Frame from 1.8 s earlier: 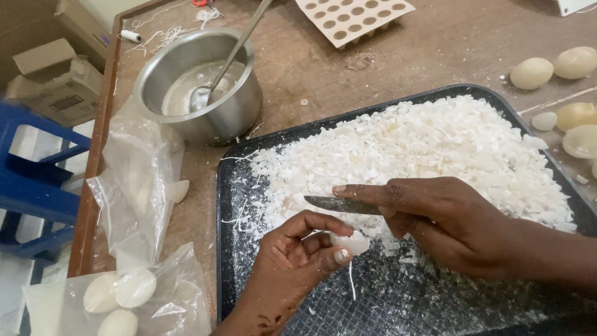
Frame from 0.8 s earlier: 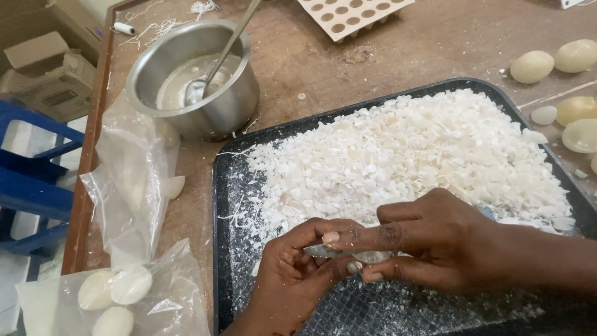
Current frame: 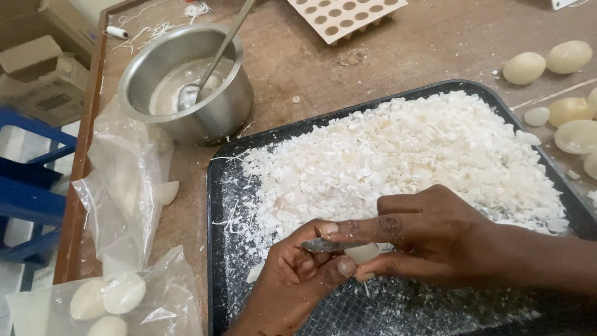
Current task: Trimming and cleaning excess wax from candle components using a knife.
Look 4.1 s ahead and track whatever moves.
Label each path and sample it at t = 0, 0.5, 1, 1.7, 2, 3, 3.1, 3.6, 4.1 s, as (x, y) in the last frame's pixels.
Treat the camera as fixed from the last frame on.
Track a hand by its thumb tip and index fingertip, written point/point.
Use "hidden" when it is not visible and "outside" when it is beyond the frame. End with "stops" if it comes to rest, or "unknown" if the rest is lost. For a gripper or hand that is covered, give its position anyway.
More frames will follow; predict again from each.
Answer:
small knife with blue handle: (378, 237) (386, 243) (382, 243) (384, 247) (383, 235) (372, 248) (369, 250) (379, 232) (374, 242)
small white wax candle piece: (362, 252) (379, 266) (375, 270) (370, 249) (376, 261) (366, 255) (363, 255) (362, 250) (367, 264)
left hand: (347, 255)/(352, 238) (363, 273)/(369, 254) (360, 273)/(366, 252) (356, 267)/(365, 243) (358, 265)/(364, 247) (354, 266)/(366, 250) (350, 263)/(363, 251) (345, 248)/(356, 234) (356, 274)/(363, 232)
right hand: (370, 279)/(336, 226) (375, 294)/(342, 255) (373, 291)/(336, 253) (372, 279)/(339, 264) (371, 289)/(343, 241) (360, 287)/(323, 259) (360, 288)/(320, 263) (376, 294)/(335, 230) (366, 292)/(328, 259)

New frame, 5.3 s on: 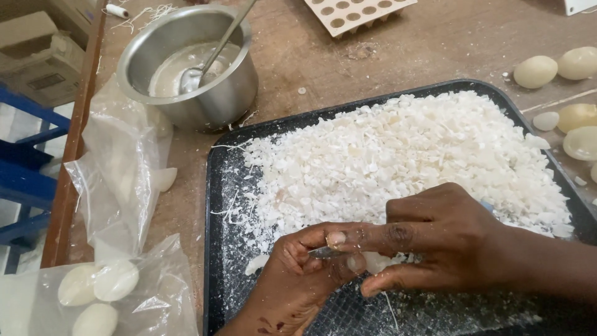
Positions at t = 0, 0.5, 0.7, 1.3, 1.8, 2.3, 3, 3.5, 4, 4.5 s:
small knife with blue handle: (390, 234) (386, 237) (384, 238) (387, 235) (378, 223) (387, 218) (388, 239) (384, 244) (386, 251) (385, 236)
small white wax candle piece: (377, 262) (374, 267) (372, 268) (368, 252) (361, 241) (351, 236) (367, 251) (372, 263) (365, 254) (366, 249)
left hand: (358, 256)/(366, 239) (362, 265)/(370, 236) (362, 266)/(369, 235) (358, 247)/(360, 232) (343, 246)/(340, 231) (341, 245)/(332, 218) (354, 271)/(357, 227) (362, 268)/(367, 241) (357, 261)/(371, 241) (350, 252)/(350, 226)
right hand: (374, 297)/(341, 239) (374, 296)/(334, 248) (370, 296)/(329, 248) (371, 289)/(345, 234) (389, 244)/(347, 218) (397, 225)/(363, 203) (375, 277)/(345, 251) (379, 286)/(338, 262) (379, 297)/(331, 270) (382, 297)/(342, 228)

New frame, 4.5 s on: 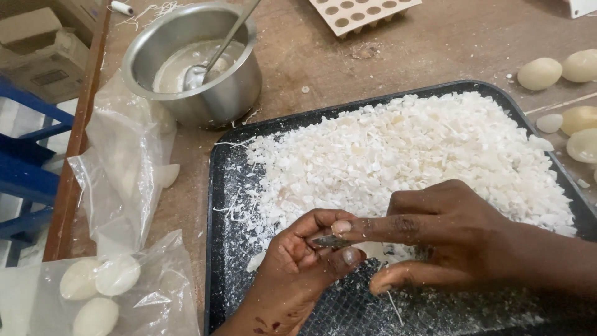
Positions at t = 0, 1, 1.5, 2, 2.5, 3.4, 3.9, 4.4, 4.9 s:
small knife with blue handle: (390, 236) (395, 238) (395, 238) (400, 242) (403, 224) (407, 224) (412, 229) (406, 241) (417, 229)
small white wax candle piece: (370, 249) (385, 265) (385, 266) (382, 252) (375, 244) (377, 246) (384, 257) (382, 253) (378, 263)
left hand: (354, 252)/(354, 226) (364, 271)/(368, 246) (363, 271)/(365, 247) (370, 267)/(375, 247) (359, 249)/(359, 228) (359, 245)/(357, 232) (368, 254)/(365, 246) (365, 262)/(370, 248) (359, 250)/(365, 232)
right hand: (386, 297)/(347, 228) (380, 296)/(352, 253) (381, 293)/(345, 248) (387, 289)/(344, 247) (382, 282)/(356, 240) (393, 272)/(364, 227) (390, 284)/(361, 241) (393, 281)/(356, 240) (395, 294)/(366, 240)

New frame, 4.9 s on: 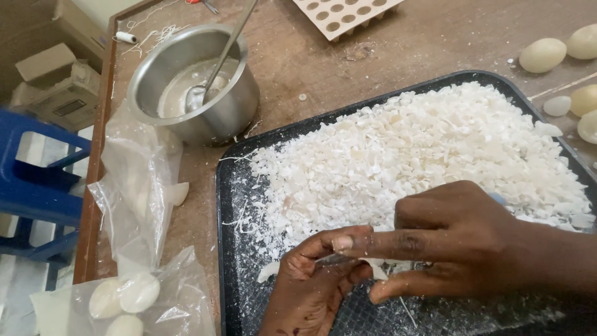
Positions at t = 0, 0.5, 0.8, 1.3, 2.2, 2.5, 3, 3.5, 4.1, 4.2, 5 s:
small knife with blue handle: (399, 235) (396, 235) (391, 248) (389, 265) (390, 235) (392, 245) (382, 251) (385, 245) (383, 249) (387, 243) (407, 218)
small white wax candle piece: (375, 267) (378, 264) (380, 275) (372, 269) (372, 261) (380, 272) (372, 276) (372, 275) (370, 254) (366, 249) (357, 253)
left hand: (354, 255)/(360, 236) (355, 265)/(360, 246) (367, 275)/(374, 255) (363, 268)/(371, 262) (350, 260)/(359, 244) (364, 278)/(368, 268) (368, 284)/(371, 266) (363, 280)/(364, 258) (362, 271)/(369, 248) (356, 262)/(364, 241) (338, 246)/(342, 244)
right hand: (383, 303)/(347, 252) (382, 305)/(348, 250) (384, 307)/(338, 261) (381, 301)/(333, 281) (373, 291)/(337, 240) (377, 297)/(339, 260) (376, 295)/(327, 256) (376, 295)/(326, 252) (385, 289)/(331, 267) (384, 302)/(333, 264) (389, 247)/(356, 234)

